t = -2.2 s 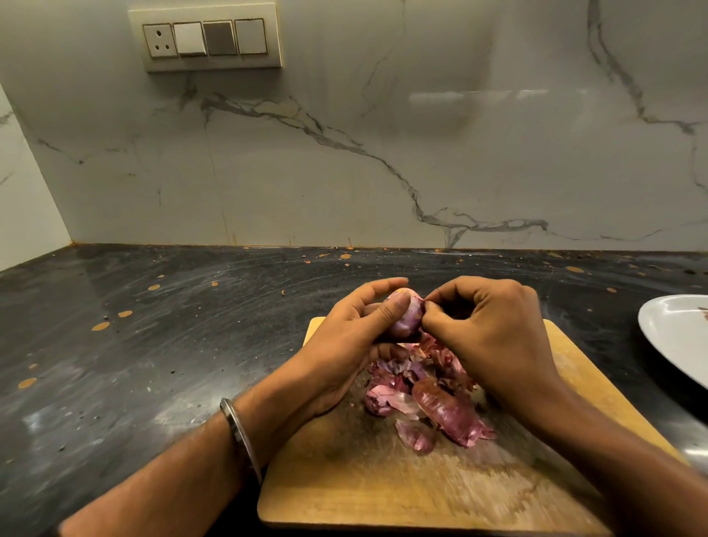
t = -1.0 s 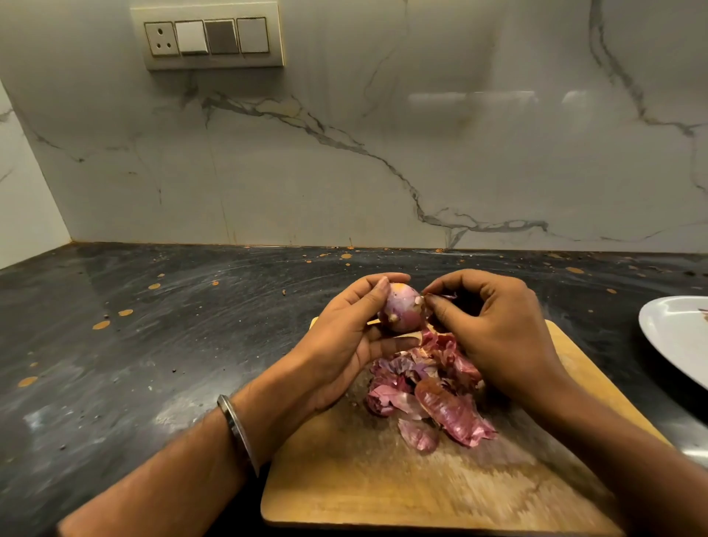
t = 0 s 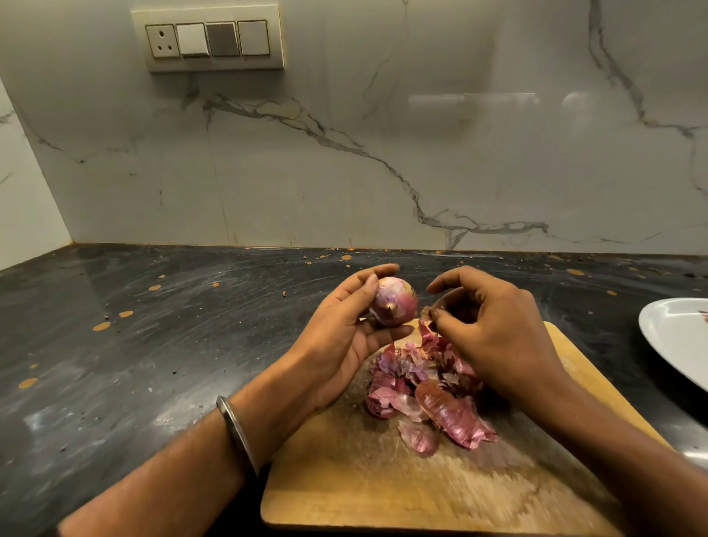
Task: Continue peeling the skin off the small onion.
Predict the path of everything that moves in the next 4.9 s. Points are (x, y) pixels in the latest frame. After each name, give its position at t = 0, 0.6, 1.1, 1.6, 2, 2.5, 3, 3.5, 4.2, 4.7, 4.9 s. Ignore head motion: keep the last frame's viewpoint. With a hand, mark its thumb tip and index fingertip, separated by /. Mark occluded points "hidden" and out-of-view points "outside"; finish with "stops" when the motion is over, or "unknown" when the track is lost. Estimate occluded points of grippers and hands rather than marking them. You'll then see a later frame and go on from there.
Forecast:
small pale pink onion: (394, 301) (399, 306) (400, 307) (406, 313) (402, 306) (400, 310) (406, 315) (408, 309) (400, 298) (400, 303) (400, 306)
left hand: (377, 279)/(399, 274) (401, 302)/(408, 284) (408, 315)/(410, 284) (419, 325)/(416, 291) (408, 311)/(411, 281) (408, 316)/(408, 288) (418, 330)/(411, 297) (405, 305)/(413, 286) (382, 284)/(406, 276) (390, 295)/(403, 279) (395, 298)/(407, 283)
right hand: (433, 310)/(424, 297) (420, 305)/(417, 300) (421, 308)/(416, 298) (430, 304)/(424, 308) (425, 292)/(421, 291) (421, 306)/(417, 298) (422, 314)/(422, 317) (436, 298)/(439, 303) (443, 301)/(431, 298) (422, 292)/(420, 284) (420, 299)/(415, 291)

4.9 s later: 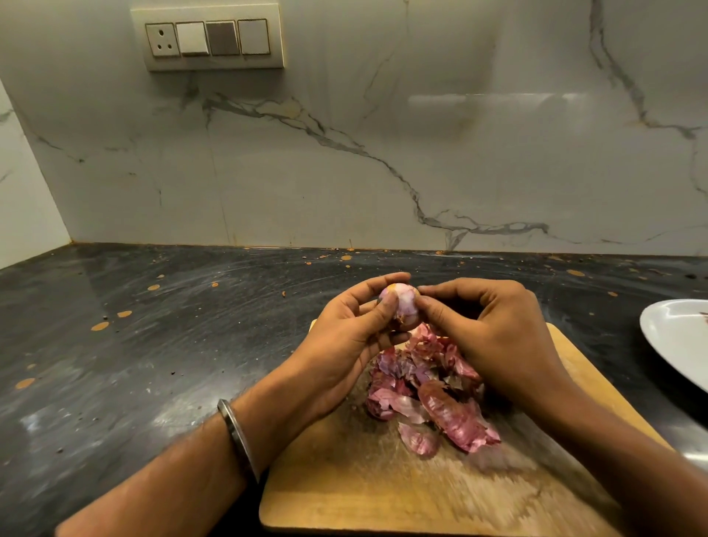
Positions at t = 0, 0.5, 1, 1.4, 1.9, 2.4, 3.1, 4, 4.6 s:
left hand: (395, 299)/(407, 284) (407, 309)/(412, 294) (389, 292)/(404, 279) (387, 291)/(397, 280) (402, 301)/(410, 279) (407, 307)/(409, 295) (406, 306)/(409, 295) (398, 296)/(406, 294) (402, 300)/(405, 296)
right hand: (421, 300)/(416, 291) (421, 305)/(423, 316) (443, 300)/(431, 304) (425, 301)/(425, 325) (419, 298)/(416, 282) (419, 306)/(415, 297) (419, 295)/(413, 298) (419, 298)/(411, 270) (422, 299)/(413, 270)

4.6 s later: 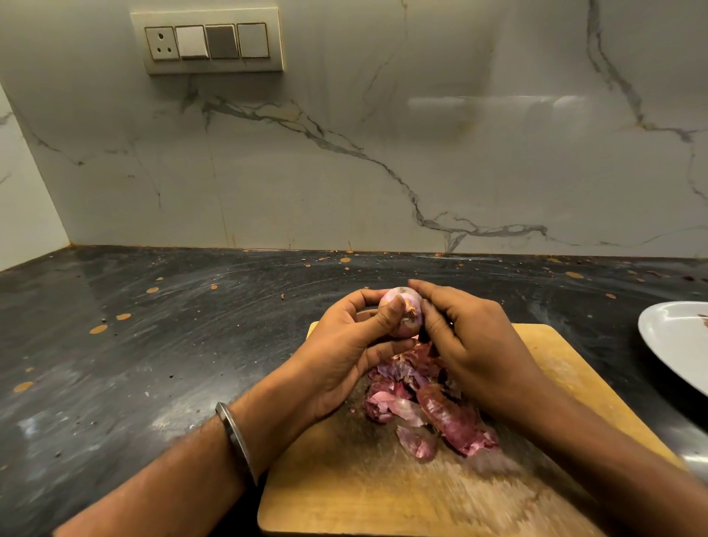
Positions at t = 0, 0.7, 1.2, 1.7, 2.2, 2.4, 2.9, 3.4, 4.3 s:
small pale pink onion: (402, 311) (404, 313) (404, 318) (409, 324) (409, 319) (408, 318) (397, 315) (372, 303) (399, 307)
curled whitish onion peel: hidden hidden hidden hidden (431, 301) (433, 302) (431, 306) (415, 332) (379, 378)
left hand: (400, 303)/(404, 299) (399, 304)/(407, 298) (398, 296)/(421, 308) (404, 304)/(425, 306) (400, 305)/(414, 292) (410, 314)/(419, 296) (383, 301)/(415, 292) (360, 297)/(383, 279) (392, 295)/(405, 292)
right hand: (420, 302)/(411, 273) (421, 302)/(410, 277) (423, 301)/(408, 291) (428, 301)/(414, 298) (434, 304)/(417, 293) (432, 302)/(418, 294) (430, 301)/(414, 298) (423, 326)/(394, 337) (399, 337)/(409, 291)

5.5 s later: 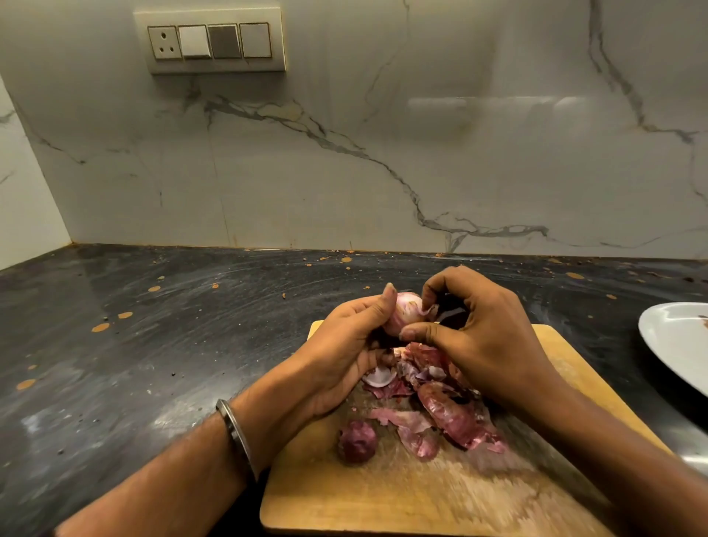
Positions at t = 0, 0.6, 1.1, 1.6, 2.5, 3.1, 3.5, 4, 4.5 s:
small pale pink onion: (406, 316) (401, 308) (403, 312) (390, 302) (410, 318) (411, 324) (409, 318) (409, 320) (407, 310)
left hand: (397, 289)/(418, 322) (391, 280)/(415, 310) (395, 285)/(423, 314) (381, 283)/(407, 297) (405, 315)/(417, 297) (410, 321)/(417, 302) (405, 313)/(415, 298) (403, 312)/(415, 299) (397, 303)/(410, 291)
right hand: (399, 336)/(426, 310) (418, 313)/(427, 301) (417, 324)/(424, 312) (412, 325)/(416, 322) (400, 340)/(424, 304) (401, 341)/(430, 319) (395, 340)/(423, 307) (397, 347)/(424, 313) (398, 333)/(423, 302)

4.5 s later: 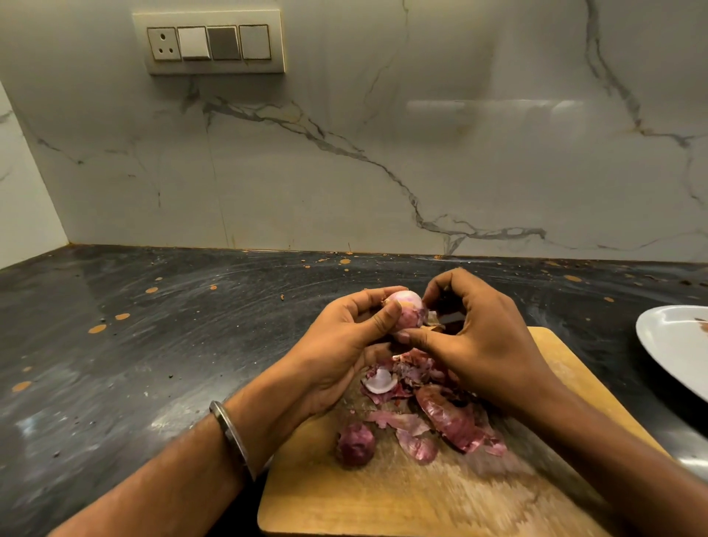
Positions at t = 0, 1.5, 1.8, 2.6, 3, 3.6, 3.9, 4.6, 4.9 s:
small pale pink onion: (405, 312) (404, 306) (404, 305) (414, 325) (409, 316) (408, 318) (412, 317) (401, 318) (405, 322)
left hand: (396, 305)/(408, 293) (400, 306)/(410, 285) (398, 308)/(409, 288) (397, 300)/(421, 301) (391, 296)/(415, 296) (404, 307)/(420, 294) (407, 314)/(422, 297) (405, 318)/(417, 296) (406, 320)/(417, 304)
right hand: (396, 336)/(422, 304) (404, 321)/(414, 283) (400, 334)/(414, 285) (390, 352)/(425, 316) (394, 337)/(426, 313) (422, 314)/(425, 310) (436, 315)/(428, 314) (410, 327)/(420, 312) (419, 323)/(424, 318)

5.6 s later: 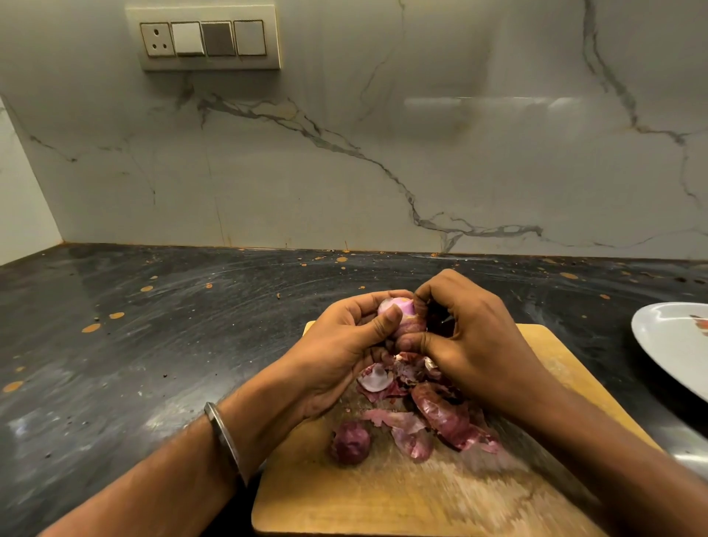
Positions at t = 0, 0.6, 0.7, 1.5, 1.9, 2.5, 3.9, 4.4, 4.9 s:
small pale pink onion: (402, 319) (398, 312) (398, 314) (399, 309) (389, 303) (376, 297) (399, 304) (398, 303) (409, 315)
left hand: (399, 311)/(413, 301) (397, 308)/(407, 294) (397, 308)/(406, 296) (390, 294)/(410, 303) (374, 279)/(411, 303) (357, 273)/(385, 287) (390, 307)/(403, 289) (396, 313)/(404, 290) (390, 302)/(414, 318)
right hand: (397, 343)/(418, 320) (398, 334)/(414, 307) (397, 335)/(410, 304) (407, 325)/(420, 316) (388, 352)/(406, 343) (394, 335)/(393, 327) (399, 326)/(407, 287) (398, 327)/(414, 287) (396, 335)/(424, 314)

